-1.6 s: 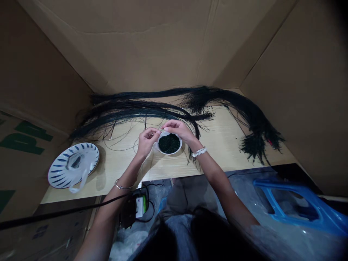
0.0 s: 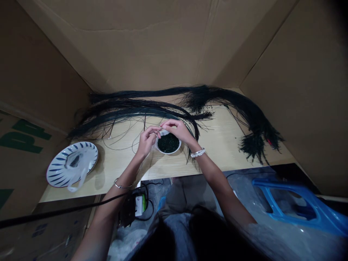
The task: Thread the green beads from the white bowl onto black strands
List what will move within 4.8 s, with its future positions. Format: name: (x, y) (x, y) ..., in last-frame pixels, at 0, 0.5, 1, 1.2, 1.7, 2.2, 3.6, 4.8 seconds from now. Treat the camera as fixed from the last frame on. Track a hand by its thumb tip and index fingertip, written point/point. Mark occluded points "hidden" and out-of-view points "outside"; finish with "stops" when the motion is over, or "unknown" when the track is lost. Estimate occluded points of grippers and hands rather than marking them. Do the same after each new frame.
small green bead: hidden hidden hidden hidden (164, 137) (164, 126) stops
right hand: (163, 127)/(163, 129) (163, 126)/(162, 128) (166, 143)/(165, 141) (166, 142)/(165, 142) (164, 138)/(164, 137) (164, 127)/(164, 127) stops

